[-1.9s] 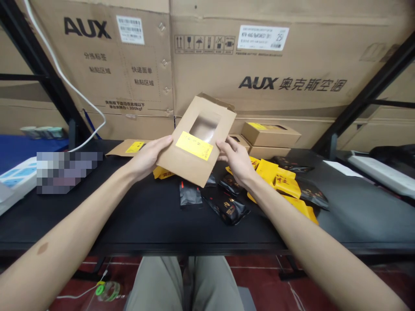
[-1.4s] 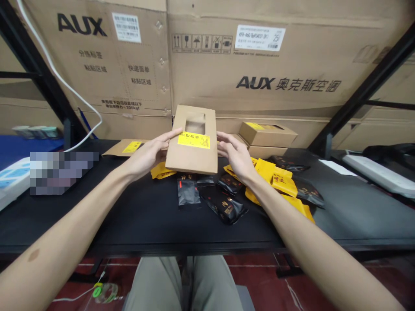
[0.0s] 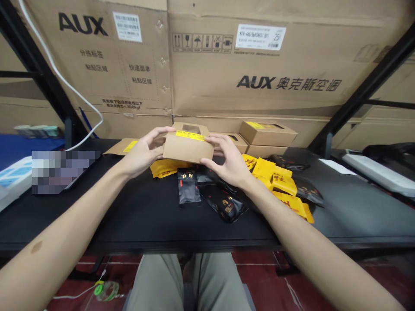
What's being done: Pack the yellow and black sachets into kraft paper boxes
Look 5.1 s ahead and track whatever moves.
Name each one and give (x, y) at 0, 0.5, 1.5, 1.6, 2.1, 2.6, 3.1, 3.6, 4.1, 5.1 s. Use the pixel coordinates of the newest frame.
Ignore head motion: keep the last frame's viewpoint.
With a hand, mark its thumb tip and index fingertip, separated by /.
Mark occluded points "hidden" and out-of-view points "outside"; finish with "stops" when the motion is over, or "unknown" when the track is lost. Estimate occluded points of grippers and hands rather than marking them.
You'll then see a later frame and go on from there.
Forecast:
kraft paper box with window and yellow label: (189, 143) (192, 144) (193, 144) (193, 144) (193, 142) (174, 132) (143, 133) (110, 165) (115, 160) (112, 160)
left hand: (175, 151)/(176, 131) (180, 161)/(179, 130) (182, 157)/(180, 130) (182, 157)/(180, 131) (182, 159)/(176, 135) (179, 141)/(175, 137) (146, 147)/(129, 132) (123, 188)/(97, 161) (123, 185)/(107, 166) (120, 184)/(107, 167)
right hand: (199, 161)/(202, 141) (202, 163)/(203, 136) (204, 162)/(206, 135) (202, 163)/(205, 135) (205, 157)/(207, 139) (195, 165)/(196, 159) (206, 154)/(204, 151) (205, 156)/(204, 157) stops

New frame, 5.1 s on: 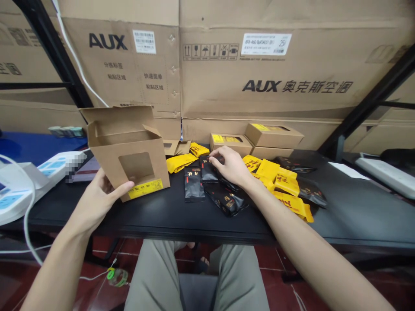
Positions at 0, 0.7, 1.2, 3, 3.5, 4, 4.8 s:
kraft paper box with window and yellow label: (130, 157) (133, 158) (133, 160) (142, 161) stops
yellow sachet with red lettering: hidden (251, 168) (249, 173) (138, 176) (146, 178) (147, 178) (156, 173)
left hand: (136, 178)/(126, 164) (137, 181)/(125, 165) (137, 182)/(125, 167) (140, 186)/(129, 165) stops
right hand: (210, 158)/(210, 160) (250, 139)/(248, 140) (235, 167)/(244, 168) (79, 150)/(115, 161) (121, 169)/(131, 174) (105, 160)/(122, 168) (110, 181)/(125, 184)

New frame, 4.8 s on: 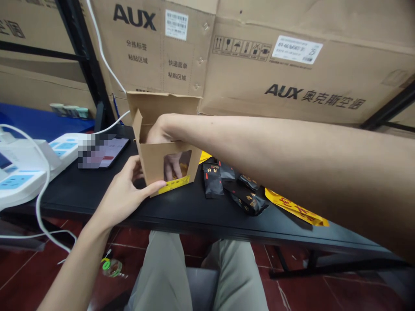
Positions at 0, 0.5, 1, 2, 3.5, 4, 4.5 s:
kraft paper box with window and yellow label: (169, 153) (166, 147) (159, 150) (155, 148) (156, 148) (160, 151) (165, 155)
yellow sachet with red lettering: (182, 166) (173, 172) (173, 172) (173, 172) (173, 172) (173, 172) hidden
yellow sachet with red lettering: (265, 179) (265, 179) (268, 178) (251, 151) (235, 151) (262, 109) (177, 156)
right hand: (138, 170)/(154, 175) (202, 97)/(194, 112) (240, 170)/(247, 169) (261, 147)/(253, 148) (248, 151)/(250, 149) (279, 89)/(276, 89) (171, 116)/(157, 115)

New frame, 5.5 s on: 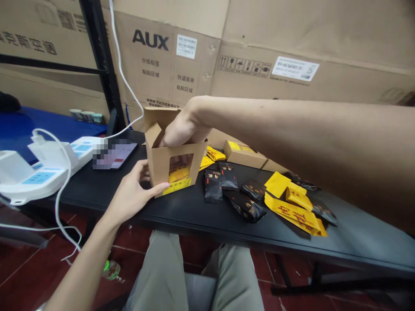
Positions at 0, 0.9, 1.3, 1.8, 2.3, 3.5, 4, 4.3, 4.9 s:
kraft paper box with window and yellow label: (175, 160) (172, 156) (170, 154) (169, 154) (167, 154) stops
yellow sachet with red lettering: (292, 214) (292, 214) (292, 214) (297, 201) (256, 151) (252, 164) (250, 164) (249, 163) (247, 162)
right hand: (145, 119)/(167, 132) (193, 123)/(188, 134) (268, 195)/(267, 188) (273, 187)/(277, 185) (263, 153)/(268, 139) (250, 165)/(259, 173) (251, 164)/(254, 170) (251, 163)/(255, 170) (253, 162)/(253, 166)

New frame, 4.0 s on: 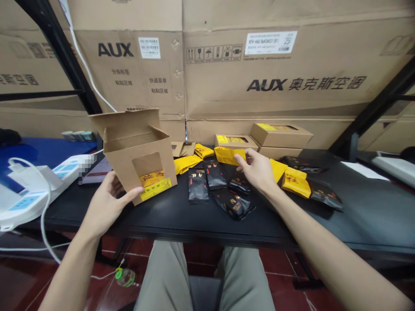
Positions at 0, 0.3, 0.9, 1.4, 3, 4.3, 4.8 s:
kraft paper box with window and yellow label: (140, 161) (140, 161) (140, 161) (143, 162) (150, 163) (149, 162) (147, 162)
yellow sachet with red lettering: (232, 155) (231, 155) (232, 154) (247, 140) (149, 172) (153, 174) (153, 174)
yellow sachet with red lettering: (278, 169) (278, 169) (278, 169) (278, 169) (278, 169) (278, 169) (265, 170)
right hand: (235, 155)/(241, 161) (236, 155)/(242, 161) (238, 153)/(241, 157) (256, 137)/(257, 141) (95, 144)/(102, 157) (226, 133)/(223, 139) (259, 171)/(258, 169)

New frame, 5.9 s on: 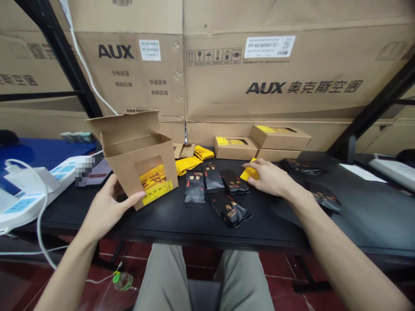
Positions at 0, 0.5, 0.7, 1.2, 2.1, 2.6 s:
yellow sachet with red lettering: (250, 171) (244, 168) (240, 168) (240, 165) (244, 153) (241, 157)
right hand: (250, 177)/(244, 166) (244, 173)/(237, 170) (243, 170)/(238, 171) (242, 165)/(239, 165) (251, 150)/(245, 147) (246, 156)/(244, 154)

